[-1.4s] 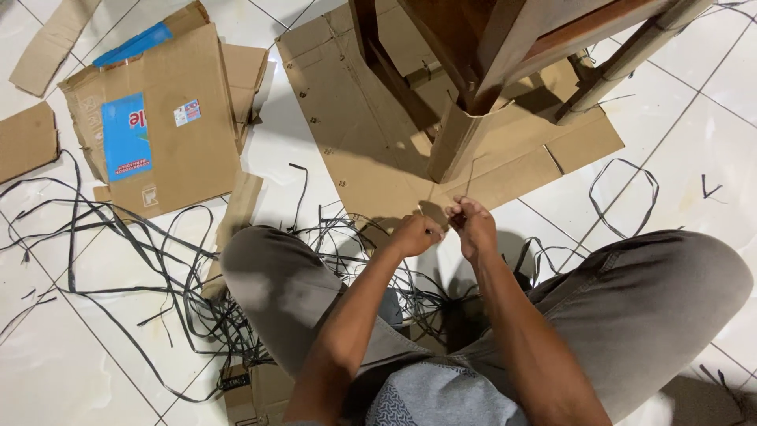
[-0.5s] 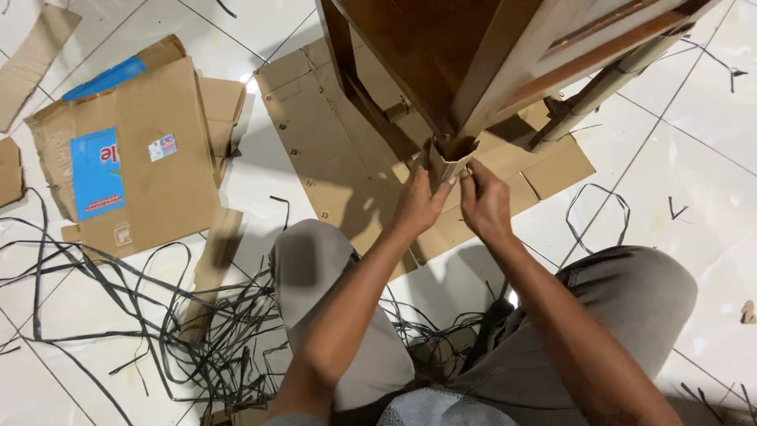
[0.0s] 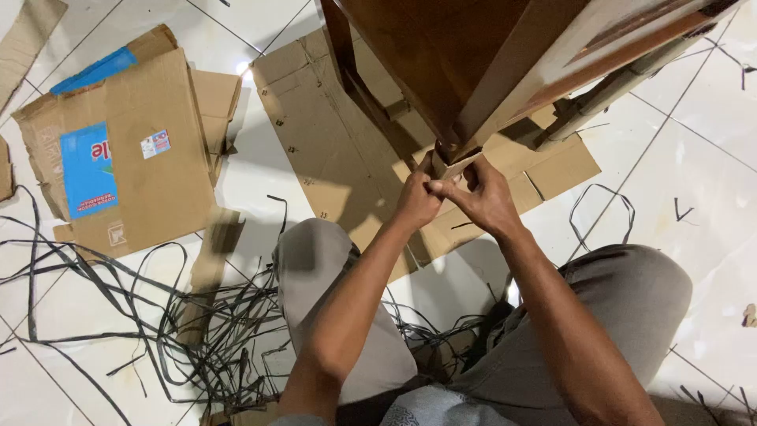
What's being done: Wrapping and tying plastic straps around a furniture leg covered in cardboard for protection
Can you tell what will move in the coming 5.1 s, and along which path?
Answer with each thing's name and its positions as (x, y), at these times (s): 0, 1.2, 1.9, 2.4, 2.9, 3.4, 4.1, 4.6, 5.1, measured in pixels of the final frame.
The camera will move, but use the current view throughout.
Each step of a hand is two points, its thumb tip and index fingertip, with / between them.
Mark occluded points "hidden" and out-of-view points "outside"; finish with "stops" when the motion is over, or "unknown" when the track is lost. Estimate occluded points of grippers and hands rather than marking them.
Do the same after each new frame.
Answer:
short black plastic strap: hidden (413, 165) (424, 173) (426, 175) (448, 176) (440, 188) (439, 182) (442, 191) (441, 184)
left hand: (448, 188)/(446, 160) (419, 154)/(422, 158) (427, 174)/(427, 178) (437, 181)/(437, 180) (442, 184)/(439, 184) (441, 186)/(437, 183) (438, 192)/(437, 183) (428, 202)/(435, 193) (428, 195)/(432, 190)
right hand: (437, 186)/(462, 179) (429, 174)/(461, 168) (429, 167)/(460, 168) (433, 169)/(461, 163) (457, 186)/(457, 185) (439, 202)/(437, 206) (442, 180)/(440, 176) (448, 180)/(449, 184) (448, 187)/(443, 183)

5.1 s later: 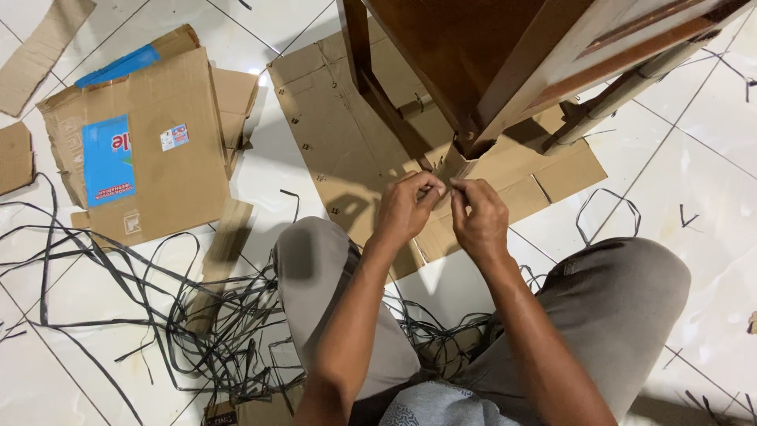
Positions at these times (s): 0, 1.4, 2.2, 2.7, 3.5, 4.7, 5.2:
left hand: (436, 196)/(441, 191) (438, 174)/(448, 178) (440, 174)/(439, 170) (429, 163)/(428, 168) (430, 174)/(429, 175) (441, 184)/(442, 184) (446, 184)/(454, 178)
right hand: (456, 189)/(452, 185) (457, 185)/(455, 184) (465, 180)/(470, 182) (463, 178)/(468, 178) (466, 178)/(469, 175) (449, 189)/(448, 182) (456, 184)/(457, 185)

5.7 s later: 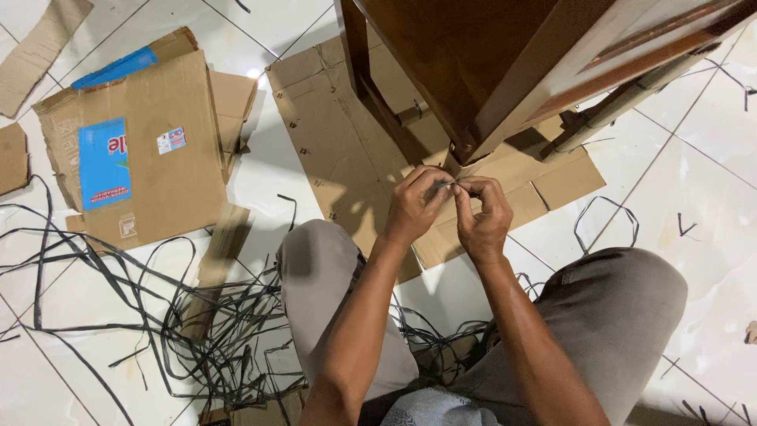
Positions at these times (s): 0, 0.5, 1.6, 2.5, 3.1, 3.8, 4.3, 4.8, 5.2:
short black plastic strap: (454, 180) (453, 183) (452, 180) (451, 180) (482, 174) stops
tangled bunch of black plastic straps: (422, 337) (422, 337) (422, 337) (422, 337) (422, 337) (422, 337) (422, 337) (374, 304) (374, 310)
left hand: (446, 184)/(452, 182) (442, 185)/(448, 185) (446, 188)/(450, 185) (437, 176)/(436, 176) (416, 182)/(420, 176) (370, 231)/(376, 227) (378, 283)/(379, 278) (379, 302)/(374, 304) (377, 268)/(370, 273)
right hand: (457, 184)/(461, 189) (457, 186)/(457, 187) (455, 187)/(450, 193) (458, 201)/(459, 207) (440, 223)/(444, 228) (419, 280)/(418, 277) (410, 281)/(407, 278) (407, 282)/(404, 279) (409, 276)/(405, 273)

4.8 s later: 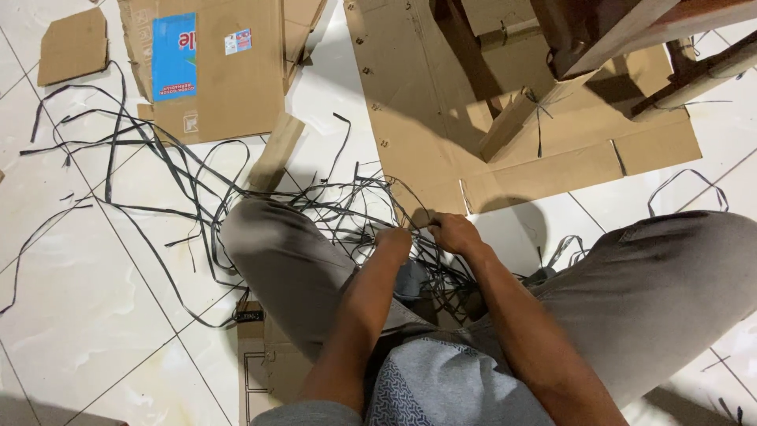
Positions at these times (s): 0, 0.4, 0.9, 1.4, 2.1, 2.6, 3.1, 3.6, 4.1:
short black plastic strap: hidden hidden (404, 182) (405, 180) (425, 183) (425, 181) (430, 205) (447, 199) (456, 171)
tangled bunch of black plastic straps: (396, 234) (394, 234) (384, 213) stops
left hand: (402, 248)/(398, 249) (405, 211)/(398, 215) (366, 160)/(366, 155) (337, 151)/(338, 146) (354, 165)/(359, 163) (381, 212)/(374, 206) (416, 199)/(409, 190) (448, 191)/(438, 191) (479, 177)/(473, 178)
right hand: (433, 229)/(431, 227) (436, 223)/(433, 221) (436, 215)/(433, 216) (452, 186)/(445, 198) (450, 260)/(457, 255) (445, 228)/(447, 226) (452, 243)/(450, 222) (452, 207)/(443, 201) (476, 186)/(471, 188)

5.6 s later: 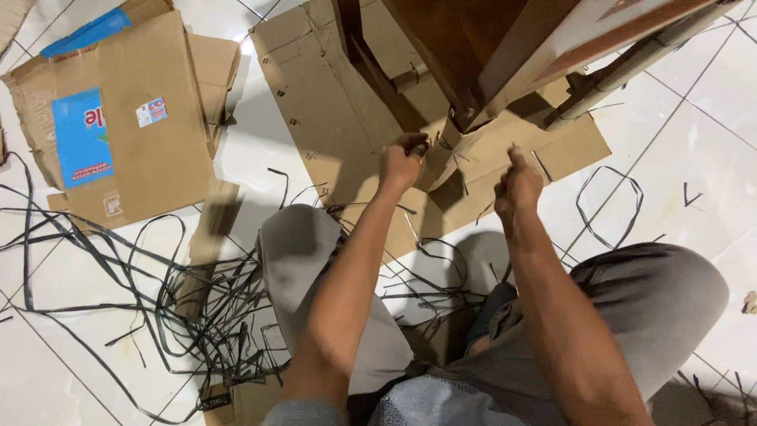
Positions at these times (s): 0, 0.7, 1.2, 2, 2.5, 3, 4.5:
short black plastic strap: (433, 144) (448, 153) (455, 165) (445, 182) (439, 190) (436, 203) (444, 186)
left hand: (420, 143)/(426, 143) (435, 149)/(437, 146) (416, 168)/(413, 167) (436, 180)/(434, 181) (439, 186)/(440, 188) (440, 193)/(440, 198) (434, 183)/(435, 185)
right hand: (514, 151)/(512, 158) (473, 136)/(472, 141) (473, 155)/(473, 160) (457, 189)/(453, 182) (444, 205)/(442, 201) (434, 213)/(436, 213) (446, 194)/(441, 190)

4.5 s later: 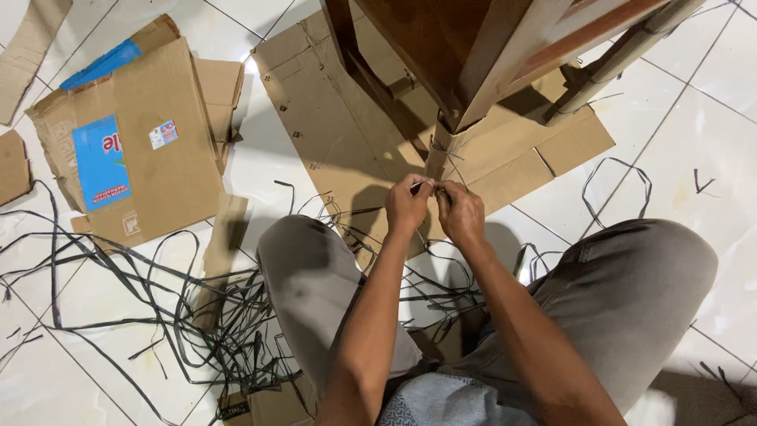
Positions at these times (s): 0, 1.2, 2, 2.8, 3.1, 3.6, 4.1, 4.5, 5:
left hand: (426, 184)/(428, 186) (435, 196)/(439, 182) (418, 174)/(420, 176) (409, 173)/(413, 171) (412, 184)/(417, 185) (428, 193)/(431, 192) (426, 190)/(427, 189) (427, 182)/(427, 183) (426, 182)/(425, 186)
right hand: (438, 194)/(433, 189) (444, 189)/(446, 192) (450, 182)/(455, 182) (446, 196)/(438, 192) (451, 192)/(443, 186) (442, 190)/(432, 179) (435, 188)/(431, 183) stops

